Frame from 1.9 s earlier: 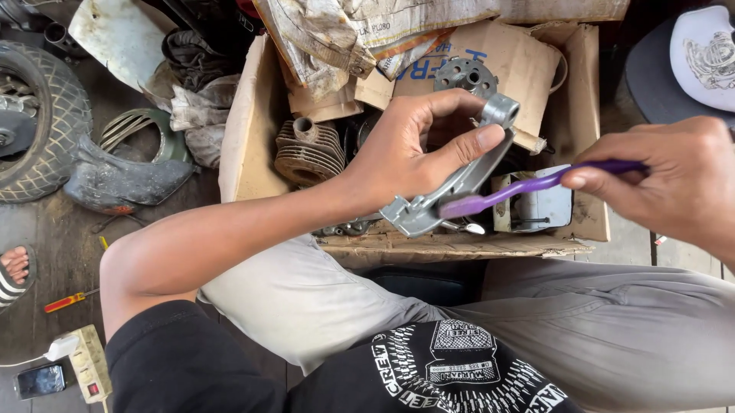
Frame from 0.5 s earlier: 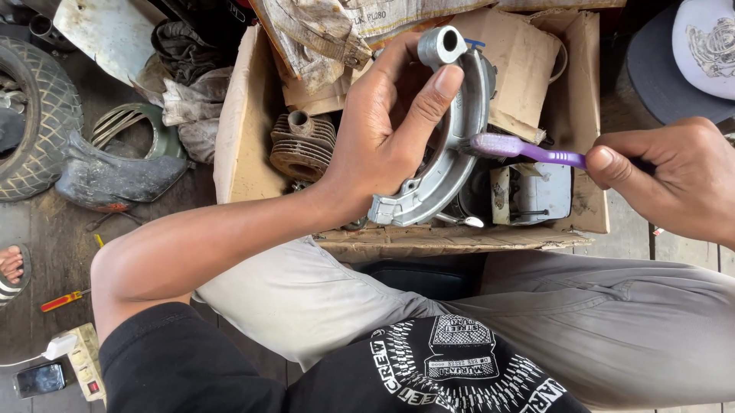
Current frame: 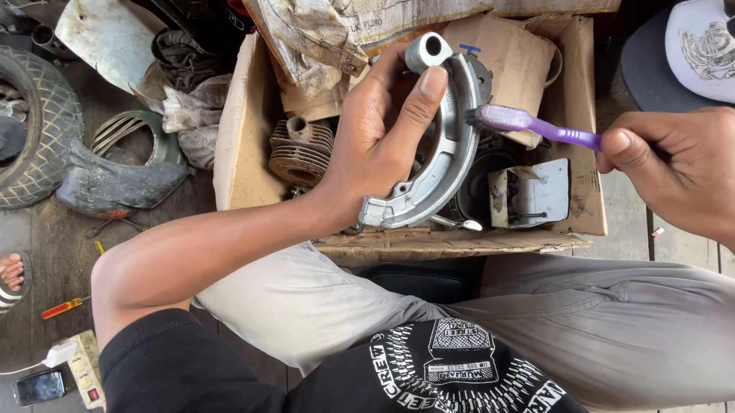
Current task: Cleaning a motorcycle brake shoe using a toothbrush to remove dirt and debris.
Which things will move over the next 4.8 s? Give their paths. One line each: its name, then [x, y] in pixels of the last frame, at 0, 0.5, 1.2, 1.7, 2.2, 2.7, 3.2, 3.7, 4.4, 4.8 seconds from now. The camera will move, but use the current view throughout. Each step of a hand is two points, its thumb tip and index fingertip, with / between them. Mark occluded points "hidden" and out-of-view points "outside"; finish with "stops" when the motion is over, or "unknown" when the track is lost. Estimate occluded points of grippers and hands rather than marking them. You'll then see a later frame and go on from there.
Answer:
curved metal brake shoe: [451, 155] [441, 135] [434, 119] [436, 122] [451, 155] [453, 159] [444, 141] [437, 137] stops
purple toothbrush: [560, 134] [541, 149] [516, 197] [525, 177] [546, 150] [551, 135] [528, 184] [687, 135] [645, 120] [647, 119]
left hand: [438, 82]/[452, 69] [421, 66]/[444, 61] [405, 57]/[425, 59] [403, 60]/[427, 59] [431, 87]/[455, 89] [440, 93]/[462, 85] [422, 74]/[444, 81] [417, 66]/[439, 78] [412, 66]/[436, 81] [415, 69]/[440, 88]
right hand: [595, 137]/[606, 166] [573, 160]/[584, 191] [557, 204]/[570, 225] [564, 188]/[581, 208] [581, 158]/[596, 192] [589, 147]/[600, 187] [571, 188]/[597, 225] [679, 145]/[647, 190] [658, 130]/[631, 167] [651, 135]/[634, 180]

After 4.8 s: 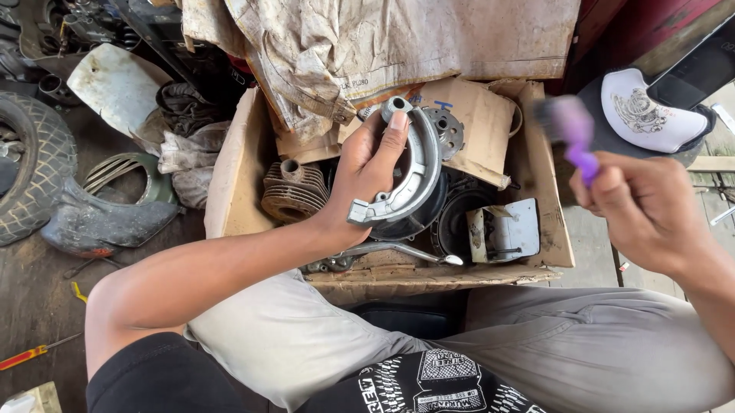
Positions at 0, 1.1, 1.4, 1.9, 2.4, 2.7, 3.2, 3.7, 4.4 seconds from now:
curved metal brake shoe: [420, 174] [422, 176] [401, 166] [403, 173] [419, 170] [424, 174] [432, 185] [424, 172] [428, 179]
purple toothbrush: [583, 161] [495, 164] [474, 163] [477, 176] [475, 196] [503, 157] [498, 171] [510, 211] [510, 147]
left hand: [400, 120]/[420, 135] [405, 123]/[423, 129] [398, 109]/[417, 108] [385, 100]/[402, 100] [398, 114]/[419, 125] [401, 117]/[423, 125] [408, 127]/[429, 140] [390, 111]/[420, 121] [399, 113]/[433, 122]
right hand: [588, 173]/[581, 210] [527, 174]/[524, 181] [515, 175]/[506, 173] [517, 184]/[510, 203] [512, 212]/[508, 219] [535, 175]/[531, 179] [530, 186]/[529, 192] [544, 215]/[530, 219] [544, 165]/[539, 172]

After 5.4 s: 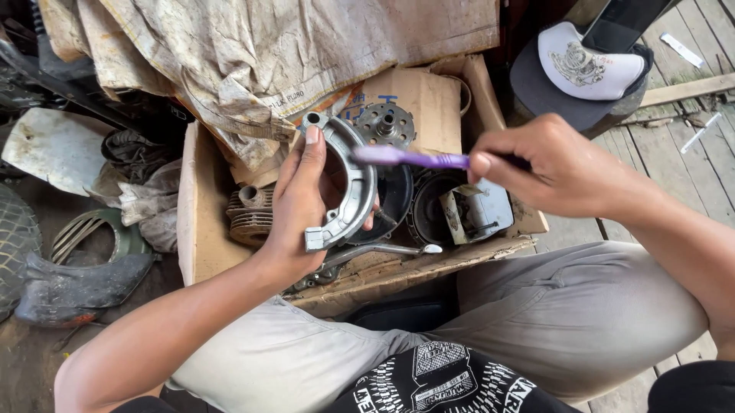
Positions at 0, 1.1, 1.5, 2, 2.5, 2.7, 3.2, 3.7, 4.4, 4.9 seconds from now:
curved metal brake shoe: [359, 186] [363, 186] [365, 185] [367, 180] [365, 202] [369, 203] [368, 205] [364, 215] [360, 209] [350, 193]
purple toothbrush: [439, 161] [444, 136] [445, 152] [437, 207] [440, 174] [439, 208] [448, 195] [453, 196] [451, 188] [482, 135]
left hand: [312, 133]/[344, 137] [316, 136]/[359, 136] [318, 135]/[353, 136] [321, 134]/[352, 133] [368, 161]/[374, 139] [373, 166]/[370, 150] [375, 169]/[365, 154] [387, 188]/[369, 163] [363, 173]/[360, 176] [346, 170]/[330, 180]
right hand: [477, 169]/[477, 188] [478, 142]/[487, 163] [477, 158]/[484, 177] [467, 208]/[482, 222] [471, 172]/[475, 172] [475, 207]/[479, 212] [485, 191]/[484, 190] [481, 193]/[484, 185] [477, 190]/[486, 192] [506, 135]/[512, 135]

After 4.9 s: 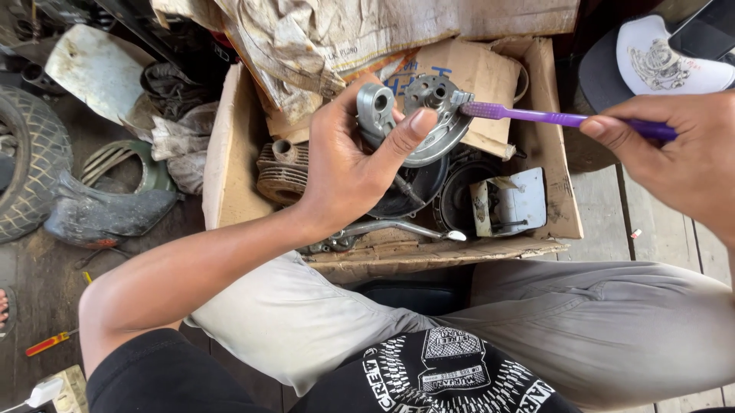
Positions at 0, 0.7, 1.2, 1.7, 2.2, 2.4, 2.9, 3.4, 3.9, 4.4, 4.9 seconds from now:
curved metal brake shoe: [421, 153] [454, 164] [465, 180] [471, 163] [497, 198] [472, 200] [425, 152] [436, 149] [426, 150] [433, 141] [431, 134]
purple toothbrush: [558, 118] [531, 72] [545, 67] [575, 38] [494, 102] [523, 84] [512, 150] [521, 138] [514, 150] [508, 166] [510, 156]
left hand: [427, 125]/[399, 136] [427, 112]/[444, 142] [431, 141]/[448, 168] [430, 125]/[455, 110] [489, 229]/[454, 244] [476, 184]/[453, 226] [410, 99]/[445, 153] [425, 123]/[447, 151] [415, 115]/[437, 156] [427, 122]/[441, 153] [415, 118]/[433, 149]
right hand: [588, 121]/[593, 123] [540, 121]/[540, 161] [541, 125]/[546, 172] [561, 107]/[546, 148] [511, 147]/[530, 191] [543, 113]/[528, 167] [534, 167]/[534, 182] [552, 156]/[552, 172] [542, 166]/[543, 166] [537, 179]/[536, 171] [539, 170]/[540, 158]

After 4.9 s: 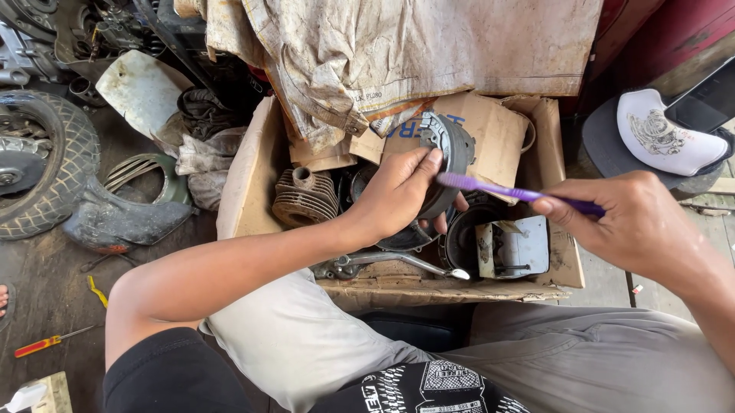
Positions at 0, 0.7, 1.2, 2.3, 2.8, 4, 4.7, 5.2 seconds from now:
curved metal brake shoe: [451, 169] [458, 177] [466, 184] [484, 217] [486, 212] [435, 167] [452, 167] [479, 199]
purple toothbrush: [519, 194] [539, 173] [546, 167] [552, 197] [544, 156] [496, 217] [516, 209] [542, 155]
left hand: [439, 154]/[452, 182] [453, 169]/[451, 186] [460, 184]/[457, 202] [466, 218]/[455, 233] [467, 216]/[458, 230] [423, 140]/[448, 152] [440, 150]/[477, 196] [468, 199]/[482, 213]
right hand: [545, 207]/[546, 197] [566, 188]/[571, 181] [572, 183]/[575, 174] [562, 203]/[545, 213] [558, 168]/[552, 184] [518, 224]/[526, 213] [545, 210]/[549, 206] [569, 168]/[566, 185]

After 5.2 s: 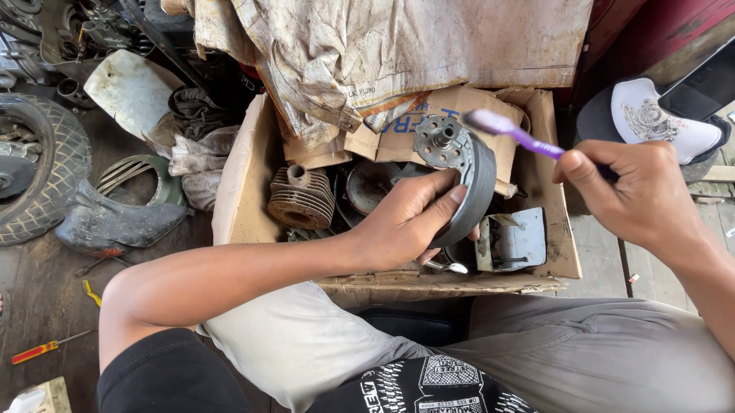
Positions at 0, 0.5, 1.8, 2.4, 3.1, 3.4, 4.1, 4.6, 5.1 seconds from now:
curved metal brake shoe: [474, 193] [436, 161] [448, 166] [450, 180] [462, 190] [463, 185] [435, 158] [475, 190] [471, 191]
purple toothbrush: [537, 146] [491, 212] [494, 215] [528, 156] [533, 156] [533, 150] [497, 211] [537, 150] [532, 155]
left hand: [463, 194]/[477, 207] [426, 148]/[455, 156] [435, 157]/[460, 174] [443, 160]/[470, 169] [455, 177]/[479, 185] [455, 173]/[477, 189] [422, 144]/[453, 152] [463, 190]/[482, 208] [455, 189]/[473, 208]
right hand: [564, 159]/[562, 176] [513, 221]/[526, 220] [519, 221]/[523, 212] [556, 166]/[558, 171] [554, 168]/[550, 187] [556, 165]/[552, 185] [525, 216]/[530, 207] [557, 163]/[554, 184] [551, 167]/[548, 199]

